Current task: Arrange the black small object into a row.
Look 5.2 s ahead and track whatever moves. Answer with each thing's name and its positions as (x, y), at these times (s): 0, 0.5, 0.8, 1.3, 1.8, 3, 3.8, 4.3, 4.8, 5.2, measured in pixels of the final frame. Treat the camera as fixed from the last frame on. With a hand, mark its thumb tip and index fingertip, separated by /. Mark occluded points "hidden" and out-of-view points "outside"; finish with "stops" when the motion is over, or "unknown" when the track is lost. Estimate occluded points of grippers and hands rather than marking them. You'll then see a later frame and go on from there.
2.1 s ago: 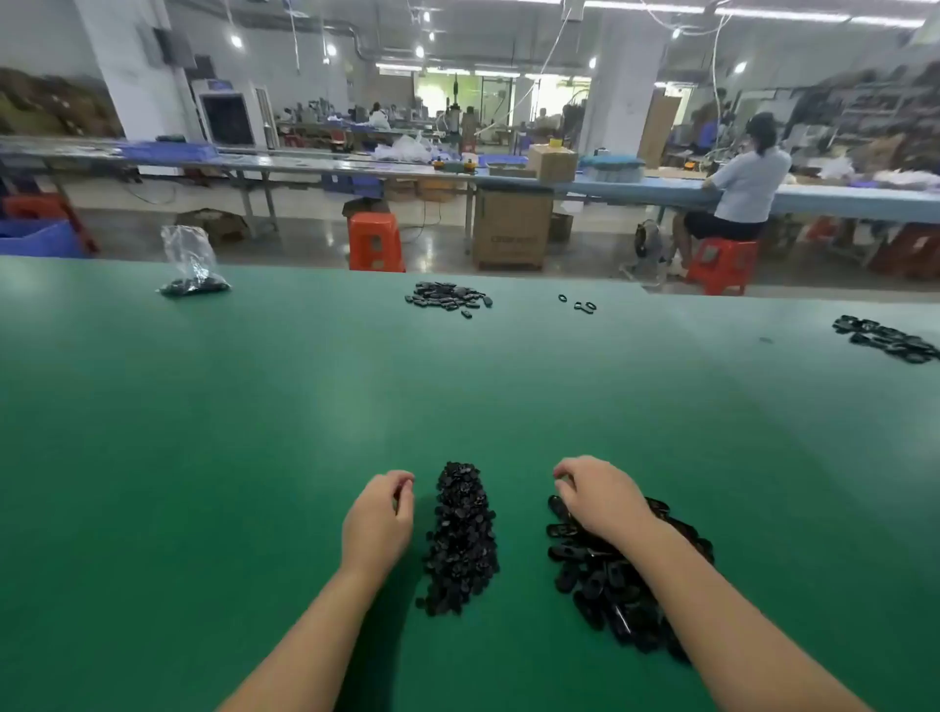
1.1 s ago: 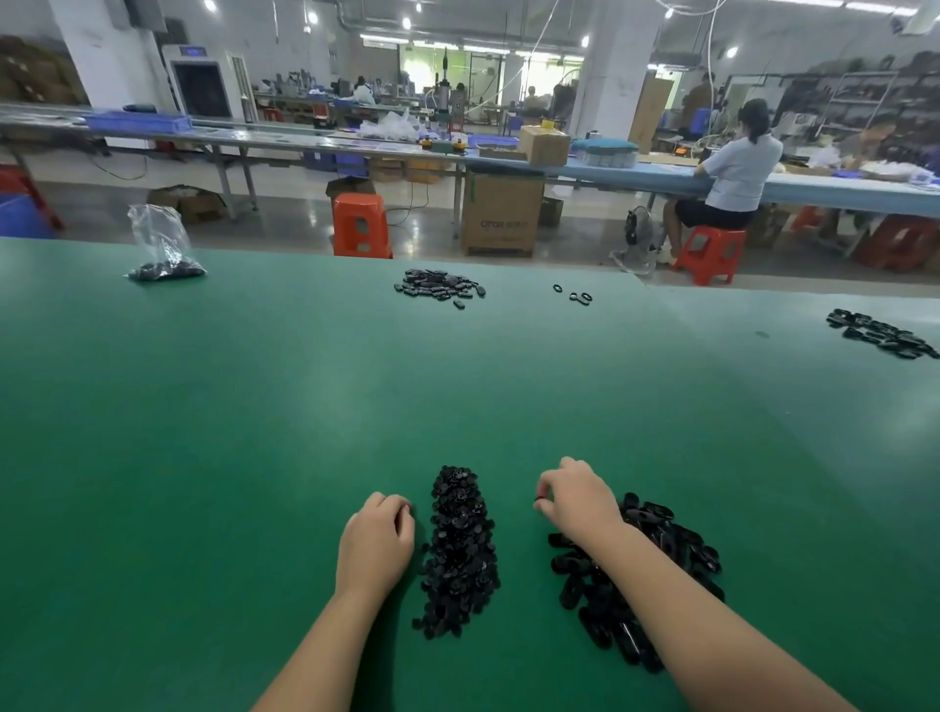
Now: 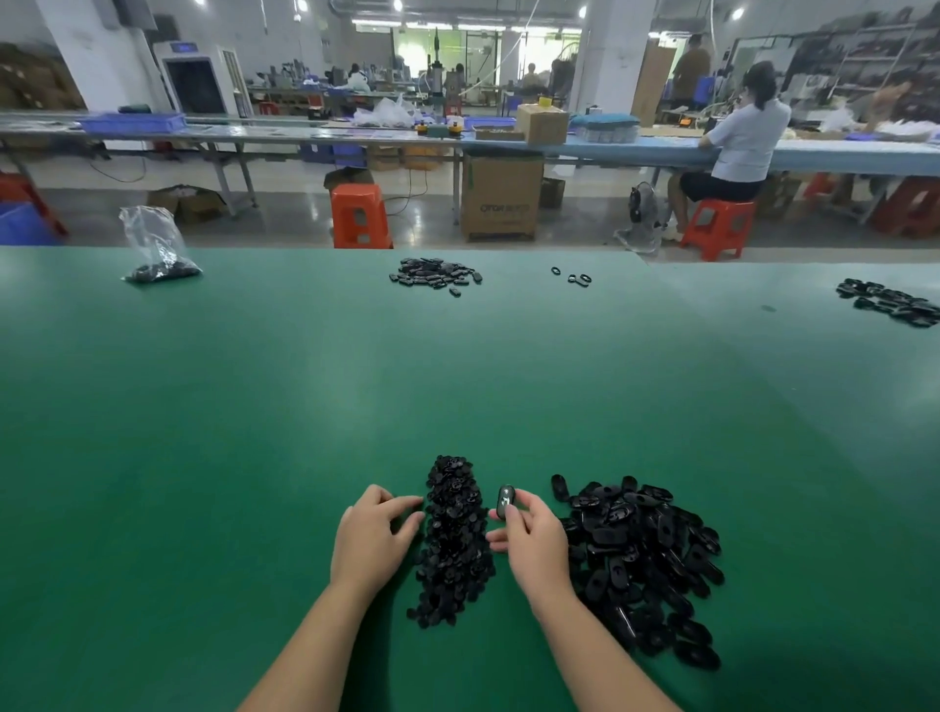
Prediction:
black oval plastic shell: (505, 501) (513, 491) (509, 477) (507, 510) (508, 508) (509, 507) (510, 503) (515, 501) (503, 502) (490, 506)
tiny black button insert: hidden hidden hidden hidden (410, 488) (468, 484) (501, 500) hidden hidden hidden
left hand: (421, 508)/(420, 494) (423, 508)/(421, 494) (421, 509)/(425, 493) (423, 511)/(420, 511) (409, 489)/(408, 489) (465, 488)/(471, 470) (494, 502)/(502, 504) (507, 502)/(506, 504) (505, 507)/(494, 508) (489, 514)/(494, 511)
right hand: (511, 507)/(508, 492) (518, 500)/(507, 497) (510, 483)/(506, 486) (509, 513)/(506, 502) (509, 510)/(510, 505) (515, 506)/(501, 504) (510, 508)/(499, 498) (516, 506)/(502, 496) (511, 508)/(492, 497) (498, 512)/(483, 505)

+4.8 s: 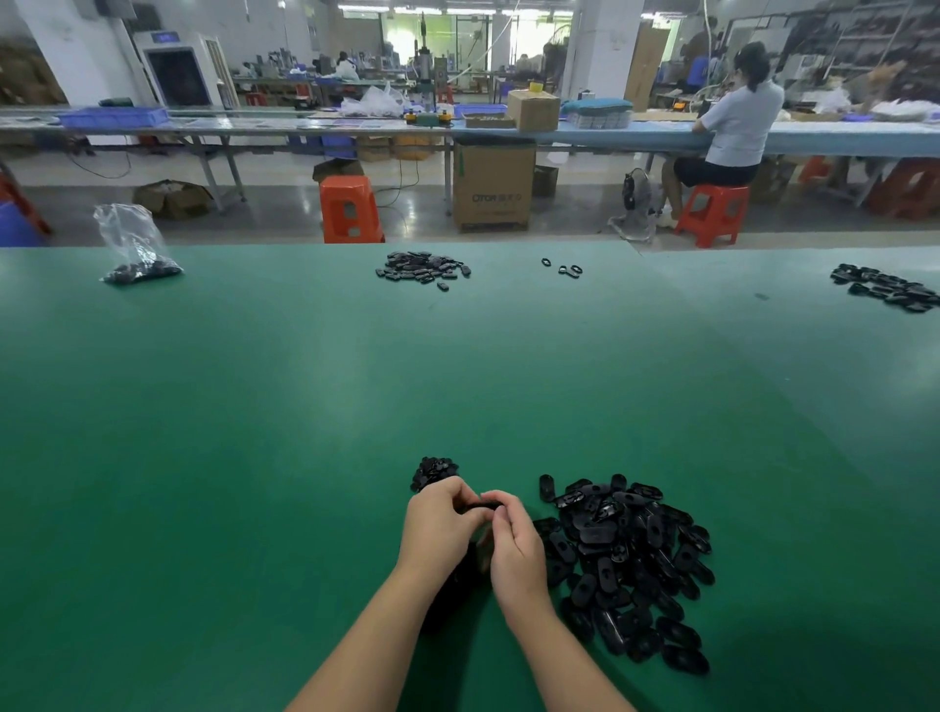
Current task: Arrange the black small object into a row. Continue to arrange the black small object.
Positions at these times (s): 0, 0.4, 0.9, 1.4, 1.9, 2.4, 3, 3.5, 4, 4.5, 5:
black oval plastic shell: (486, 506) (473, 511) (481, 515) (482, 514) (484, 514) (373, 483) (323, 486) stops
black oval plastic shell: (546, 487) (546, 487) (546, 487) (546, 487) (546, 487) (546, 487) (546, 487) (546, 487) (542, 483) (543, 485) (512, 471)
left hand: (489, 512)/(478, 513) (473, 519)/(478, 516) (469, 515)/(477, 516) (468, 517)/(474, 515) (468, 517)/(481, 503) (374, 489)/(363, 479) (364, 506)/(366, 492) (410, 521)/(405, 513) (411, 525)/(407, 507) (406, 519)/(412, 498) (406, 516)/(414, 493)
right hand: (496, 512)/(476, 500) (482, 516)/(467, 509) (479, 517)/(470, 508) (481, 520)/(471, 508) (486, 516)/(479, 513) (480, 512)/(473, 508) (478, 519)/(467, 519) (469, 514)/(457, 521) (526, 483)/(541, 472) (530, 481)/(552, 466) (520, 458)/(513, 441)

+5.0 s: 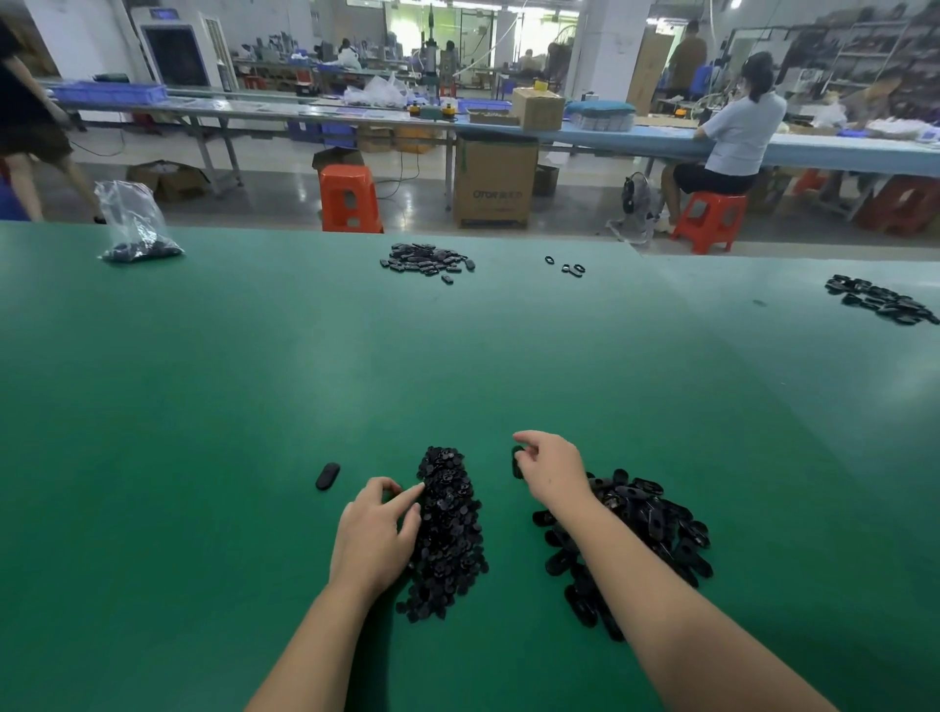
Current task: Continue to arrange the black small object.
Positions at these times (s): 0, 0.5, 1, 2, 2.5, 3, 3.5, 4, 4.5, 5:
black oval plastic shell: (519, 462) (499, 490) (496, 498) (494, 496) (497, 496) (500, 497) (498, 499) (503, 499) (505, 500) (443, 471)
tiny black button insert: hidden hidden (402, 503) (441, 474) (484, 493) hidden hidden hidden hidden hidden
left hand: (413, 503)/(420, 481) (389, 500)/(394, 496) (398, 503)/(402, 503) (436, 477)/(442, 465) (474, 496)/(485, 498) (483, 497)/(488, 497) (491, 508)/(492, 505) (493, 505)/(491, 505) (488, 506)/(494, 505) (441, 476)/(433, 478)
right hand: (527, 450)/(519, 434) (509, 493)/(509, 490) (509, 503)/(506, 503) (503, 502)/(496, 491) (500, 507)/(491, 495) (501, 507)/(490, 495) (501, 505)/(490, 499) (501, 506)/(491, 499) (502, 503)/(497, 500) (502, 496)/(497, 483)

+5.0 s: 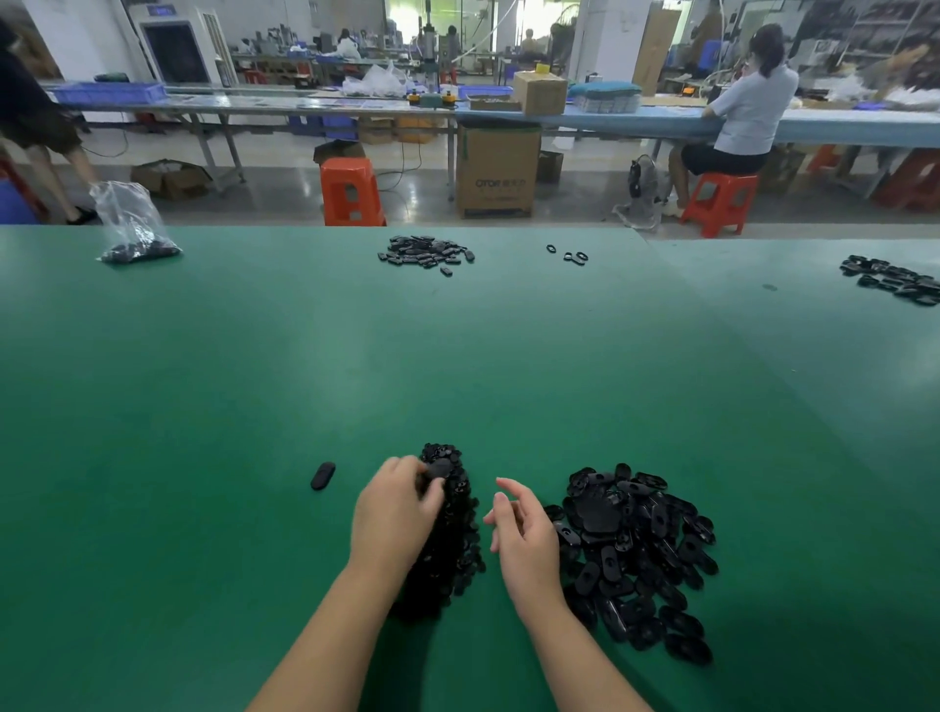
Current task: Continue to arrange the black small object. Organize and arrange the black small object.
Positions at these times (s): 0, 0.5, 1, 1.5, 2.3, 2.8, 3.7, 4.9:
black oval plastic shell: (322, 476) (322, 476) (298, 472) stops
black oval plastic shell: (436, 470) (347, 486) (315, 470) stops
black oval plastic shell: hidden hidden hidden (545, 515) (540, 515) (515, 470) (502, 498) (513, 500)
tiny black button insert: hidden hidden hidden hidden hidden hidden (393, 509) (371, 497)
left hand: (436, 475)/(427, 477) (350, 508)/(344, 498) (325, 496)/(311, 476) (407, 514)/(401, 502) (395, 516)/(391, 517) (393, 519)/(398, 500) (385, 515)/(385, 513) (367, 501)/(369, 500)
right hand: (499, 495)/(493, 481) (497, 498)/(492, 487) (493, 502)/(485, 495) (486, 512)/(476, 507) (544, 511)/(533, 481) (525, 465)/(510, 468) (503, 509)/(514, 470) (510, 501)/(510, 505)

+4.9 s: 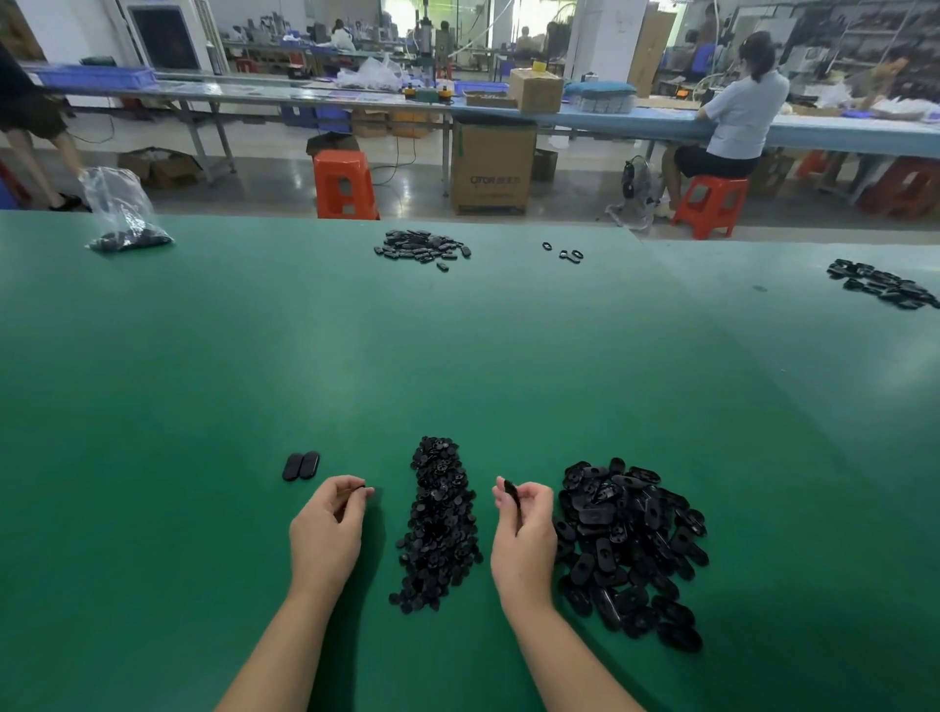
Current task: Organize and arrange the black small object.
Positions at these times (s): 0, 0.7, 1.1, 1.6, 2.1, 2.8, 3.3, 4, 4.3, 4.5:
black oval plastic shell: (511, 492) (500, 493) (494, 486) (497, 488) (491, 486) (497, 489) (499, 491) (436, 471) (340, 482) (338, 479)
tiny black button insert: (369, 489) (369, 485) (417, 473) (486, 485) hidden hidden hidden hidden hidden hidden
left hand: (365, 492)/(367, 492) (366, 490)/(367, 480) (411, 478)/(418, 473) (478, 488)/(487, 489) (483, 485)/(477, 476) (481, 494)/(485, 493) (487, 493)/(483, 494) (424, 483)/(425, 469) (336, 491)/(323, 495) (343, 517)/(335, 505)
right hand: (507, 493)/(508, 497) (495, 498)/(500, 475) (503, 494)/(491, 490) (499, 495)/(491, 487) (499, 494)/(491, 488) (497, 495)/(488, 481) (497, 493)/(489, 487) (500, 490)/(491, 474) (494, 491)/(485, 486) (492, 493)/(483, 489)

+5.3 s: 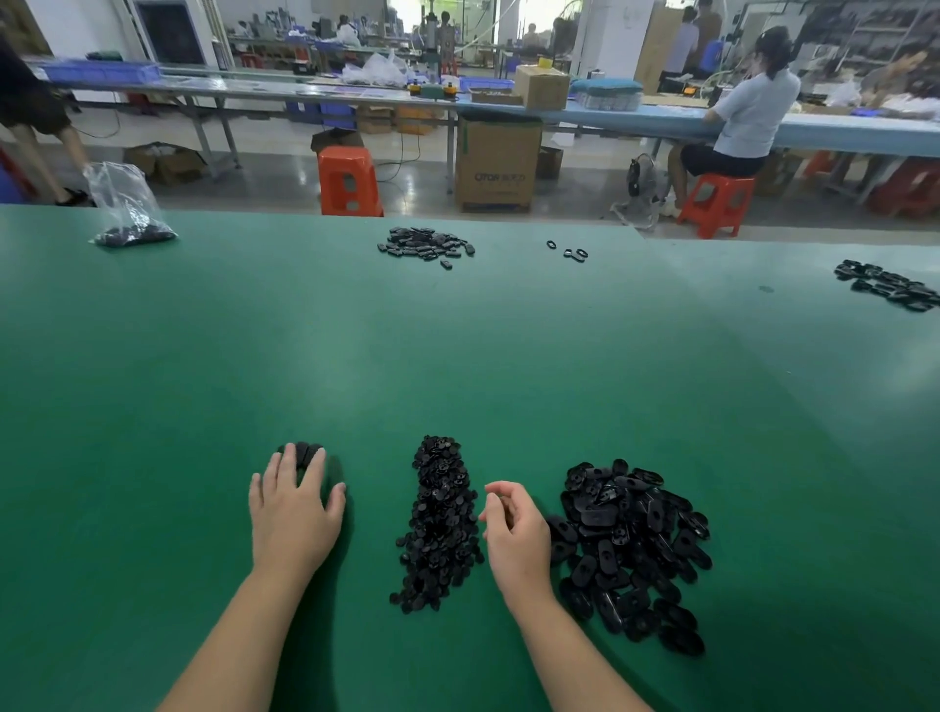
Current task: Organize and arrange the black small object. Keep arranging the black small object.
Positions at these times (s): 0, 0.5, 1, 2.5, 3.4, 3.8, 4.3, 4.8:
black oval plastic shell: hidden (557, 528) (554, 527) (496, 474) (498, 479) (491, 489) stops
tiny black button insert: hidden hidden hidden (393, 516) (376, 490) (374, 490) (483, 491) hidden
left hand: (337, 486)/(316, 455) (398, 522)/(393, 500) (395, 523)/(390, 506) (390, 518)/(391, 521) (368, 496)/(378, 488) (367, 492)/(376, 487) (477, 495)/(486, 495) (476, 493)/(484, 494)
right hand: (491, 496)/(481, 494) (479, 503)/(471, 498) (551, 520)/(549, 491) (508, 470)/(500, 478) (504, 488)/(499, 487) (498, 498)/(499, 476) (494, 503)/(488, 489) (494, 503)/(486, 489)

